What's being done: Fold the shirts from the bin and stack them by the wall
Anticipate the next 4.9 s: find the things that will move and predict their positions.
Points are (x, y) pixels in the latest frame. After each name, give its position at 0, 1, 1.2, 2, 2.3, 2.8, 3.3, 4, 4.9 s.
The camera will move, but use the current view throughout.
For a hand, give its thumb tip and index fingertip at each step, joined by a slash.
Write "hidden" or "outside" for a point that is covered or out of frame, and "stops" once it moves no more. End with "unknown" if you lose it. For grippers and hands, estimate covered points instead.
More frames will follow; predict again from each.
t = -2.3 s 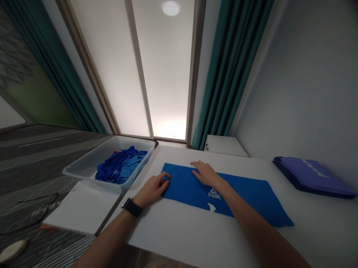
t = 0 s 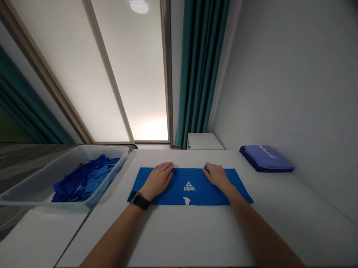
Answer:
left hand: (172, 174)/(174, 166) (183, 181)/(183, 170) (192, 175)/(196, 171) (203, 169)/(202, 169) (206, 169)/(205, 169) (205, 169)/(205, 170) (208, 178)/(212, 171) (172, 189)/(170, 174) (162, 187)/(162, 174)
right hand: (204, 169)/(205, 170) (228, 171)/(221, 170) (236, 174)/(229, 173) (224, 183)/(221, 172) (225, 183)/(221, 172) (225, 183)/(221, 172) (228, 181)/(223, 172) (194, 184)/(197, 171) (218, 179)/(223, 170)

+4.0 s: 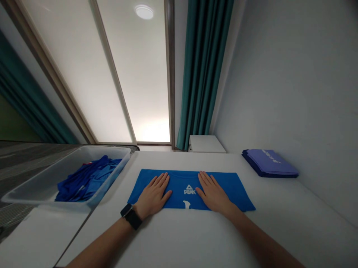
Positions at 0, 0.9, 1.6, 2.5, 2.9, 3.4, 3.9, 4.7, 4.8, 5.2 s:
left hand: (172, 192)/(171, 176) (163, 189)/(163, 176) (174, 184)/(172, 172) (138, 173)/(141, 168) (138, 174)/(141, 167) (139, 176)/(145, 172) (139, 176)/(145, 172) (147, 181)/(151, 171) (149, 184)/(152, 173) (145, 181)/(149, 172)
right hand: (195, 188)/(198, 174) (220, 182)/(225, 174) (206, 183)/(209, 173) (197, 184)/(201, 171) (142, 192)/(147, 176) (129, 213)/(131, 194) (123, 223)/(122, 204) (151, 186)/(154, 173) stops

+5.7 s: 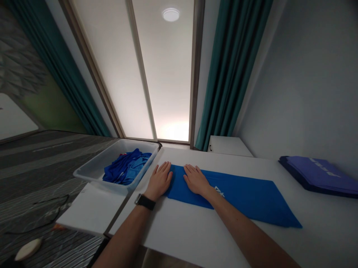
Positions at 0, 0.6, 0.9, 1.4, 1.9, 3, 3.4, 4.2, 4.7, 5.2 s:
left hand: (170, 172)/(172, 163) (178, 178)/(178, 169) (178, 178)/(177, 168) (179, 176)/(177, 167) (216, 183)/(215, 171) (216, 182)/(214, 170) (215, 182)/(214, 170) (201, 179)/(205, 170) (191, 176)/(197, 168) (188, 185)/(191, 174)
right hand: (184, 175)/(184, 167) (182, 178)/(185, 166) (197, 180)/(202, 169) (220, 180)/(223, 170) (222, 180)/(222, 170) (262, 182)/(255, 175) (258, 188)/(255, 177) (255, 191)/(256, 180) (250, 190)/(253, 180) (238, 186)/(236, 174)

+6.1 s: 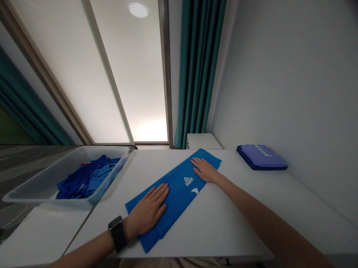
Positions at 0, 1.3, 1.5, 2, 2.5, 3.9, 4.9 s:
blue shirt with white PEAK logo: (178, 190) (182, 193) (183, 191) (184, 191) (181, 192) (181, 195) (181, 198)
left hand: (165, 207)/(171, 189) (178, 210)/(187, 193) (183, 209)/(189, 192) (182, 212)/(188, 193) (172, 216)/(180, 196) (175, 228)/(176, 230) (173, 261)/(185, 225)
right hand: (193, 169)/(191, 161) (178, 167)/(182, 159) (175, 167)/(179, 158) (177, 170)/(179, 162) (178, 174)/(181, 166) (200, 218)/(194, 203) (193, 263)/(183, 224)

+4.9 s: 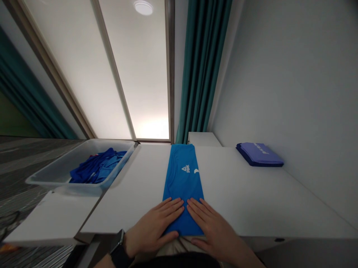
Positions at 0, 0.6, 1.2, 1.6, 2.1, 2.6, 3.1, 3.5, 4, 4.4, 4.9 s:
blue shirt with white PEAK logo: (184, 185) (186, 192) (186, 179) (185, 172) (184, 174) (185, 175) (185, 174) stops
left hand: (177, 236)/(187, 208) (175, 246)/(190, 229) (183, 190)/(181, 197) (182, 165)/(177, 171) (169, 161)/(168, 166) (169, 165)/(171, 168) (170, 164)/(170, 167) (167, 162)/(169, 166) (172, 170)/(176, 168) (173, 173)/(176, 169) (172, 173)/(176, 169)
right hand: (194, 240)/(185, 208) (200, 237)/(188, 228) (198, 197)/(205, 199) (191, 173)/(191, 176) (185, 169)/(187, 170) (176, 167)/(177, 168) (175, 166)/(177, 167) (176, 166)/(177, 167) (176, 165)/(176, 165) (180, 163)/(180, 162) (175, 182)/(177, 171)

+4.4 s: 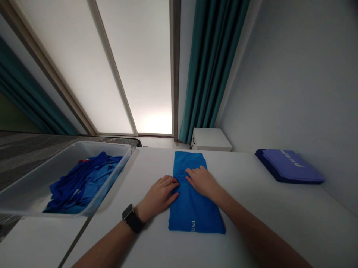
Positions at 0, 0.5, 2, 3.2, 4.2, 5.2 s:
left hand: (179, 194)/(182, 187) (178, 194)/(182, 187) (206, 220)/(210, 198) (172, 179)/(178, 178) (175, 183)/(179, 181) (174, 186)/(179, 181)
right hand: (187, 177)/(187, 175) (182, 209)/(183, 189) (210, 184)/(201, 173) (208, 183)/(207, 186) (198, 191)/(196, 179) (203, 186)/(202, 173)

